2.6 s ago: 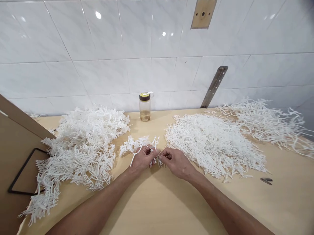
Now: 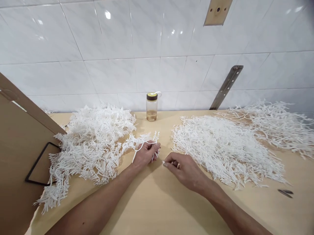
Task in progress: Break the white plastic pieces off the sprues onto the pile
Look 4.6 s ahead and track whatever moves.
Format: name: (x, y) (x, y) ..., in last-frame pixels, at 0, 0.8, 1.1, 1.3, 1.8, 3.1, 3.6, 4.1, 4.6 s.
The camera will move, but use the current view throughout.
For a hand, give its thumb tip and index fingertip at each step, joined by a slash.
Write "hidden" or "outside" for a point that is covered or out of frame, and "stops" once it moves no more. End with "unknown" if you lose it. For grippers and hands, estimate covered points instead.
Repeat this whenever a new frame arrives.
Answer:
left hand: (161, 143)/(159, 150) (164, 145)/(167, 152) (166, 148)/(163, 158) (165, 148)/(162, 156) (168, 152)/(164, 152) (165, 148)/(162, 153) (167, 154)/(165, 155) (168, 154)/(165, 153) (166, 151)/(164, 150)
right hand: (166, 163)/(166, 167) (170, 152)/(168, 156) (167, 153)/(169, 159) (168, 152)/(170, 159) (169, 150)/(170, 156) (167, 154)/(170, 157) (169, 151)/(170, 156) (168, 153)/(170, 154) (167, 153)/(170, 156)

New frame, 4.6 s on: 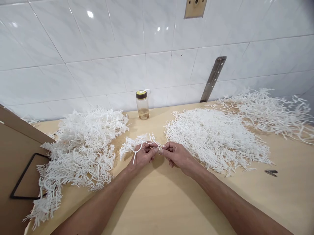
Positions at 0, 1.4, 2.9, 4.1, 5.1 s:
left hand: (159, 148)/(157, 147) (159, 145)/(156, 155) (160, 149)/(158, 153) (161, 148)/(157, 158) (162, 147)/(164, 151)

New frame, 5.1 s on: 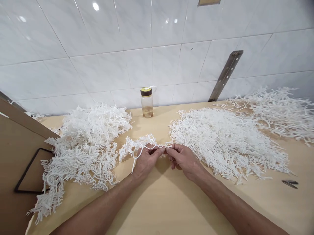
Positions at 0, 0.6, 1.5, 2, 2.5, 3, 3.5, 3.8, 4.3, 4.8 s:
left hand: (166, 148)/(168, 153) (166, 149)/(167, 156) (163, 145)/(161, 154) (165, 148)/(160, 154) (164, 147)/(159, 156) (164, 149)/(159, 158) (163, 148)/(160, 155) stops
right hand: (165, 148)/(169, 155) (166, 153)/(168, 155) (161, 150)/(163, 149) (164, 150)/(165, 150) (169, 148)/(167, 152) (191, 135)/(189, 137) (165, 150)/(165, 154) (164, 154)/(165, 154) (165, 153)/(167, 154) (165, 150)/(167, 155)

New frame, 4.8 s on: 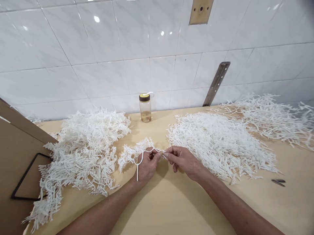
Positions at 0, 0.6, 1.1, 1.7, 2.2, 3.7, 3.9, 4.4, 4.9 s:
left hand: (163, 152)/(160, 157) (164, 150)/(160, 156) (166, 154)/(162, 161) (163, 150)/(158, 160) (162, 150)/(163, 157) (154, 144)/(153, 153) (154, 144)/(153, 154) (156, 145)/(157, 153) (159, 146)/(155, 155)
right hand: (164, 153)/(166, 158) (164, 153)/(166, 156) (167, 153)/(165, 154) (197, 134)/(197, 134) (165, 150)/(166, 157) (161, 162)/(160, 161) (158, 170)/(157, 169) (168, 157)/(166, 159) (176, 142)/(175, 144)

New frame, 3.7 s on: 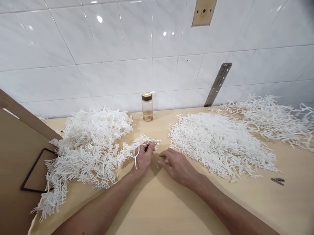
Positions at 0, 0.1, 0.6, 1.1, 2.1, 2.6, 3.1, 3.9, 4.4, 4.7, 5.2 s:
left hand: (156, 141)/(155, 151) (156, 141)/(155, 151) (158, 142)/(158, 150) (161, 144)/(157, 153) (161, 148)/(163, 152) (163, 147)/(160, 154) (161, 145)/(157, 153) (162, 149)/(162, 154) (162, 149)/(160, 153) (162, 146)/(159, 155) (162, 146)/(160, 154)
right hand: (163, 159)/(161, 158) (160, 167)/(158, 166) (170, 154)/(168, 156) (177, 140)/(176, 142) (163, 150)/(166, 156) (164, 153)/(166, 156) (164, 150)/(166, 155) (165, 153)/(165, 157) (166, 155)/(168, 156) (183, 138)/(185, 142) (162, 150)/(162, 159)

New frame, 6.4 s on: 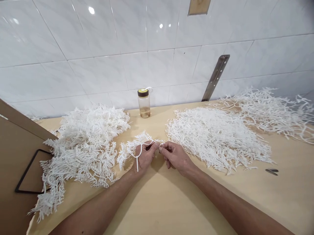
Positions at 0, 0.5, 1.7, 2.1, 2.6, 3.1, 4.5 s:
white branched plastic sprue: (138, 146) (139, 146) (138, 146) (137, 145) (139, 144) (145, 150) (139, 147)
left hand: (160, 142)/(158, 152) (160, 143)/(158, 151) (160, 143)/(156, 152) (160, 143)/(156, 151) (164, 146)/(162, 155) (170, 156)/(168, 160) (152, 138)/(156, 143)
right hand: (159, 147)/(161, 152) (159, 148)/(162, 152) (171, 144)/(172, 145) (165, 147)/(164, 149) (158, 151)/(160, 155) (176, 137)/(177, 140) (160, 156)/(163, 156)

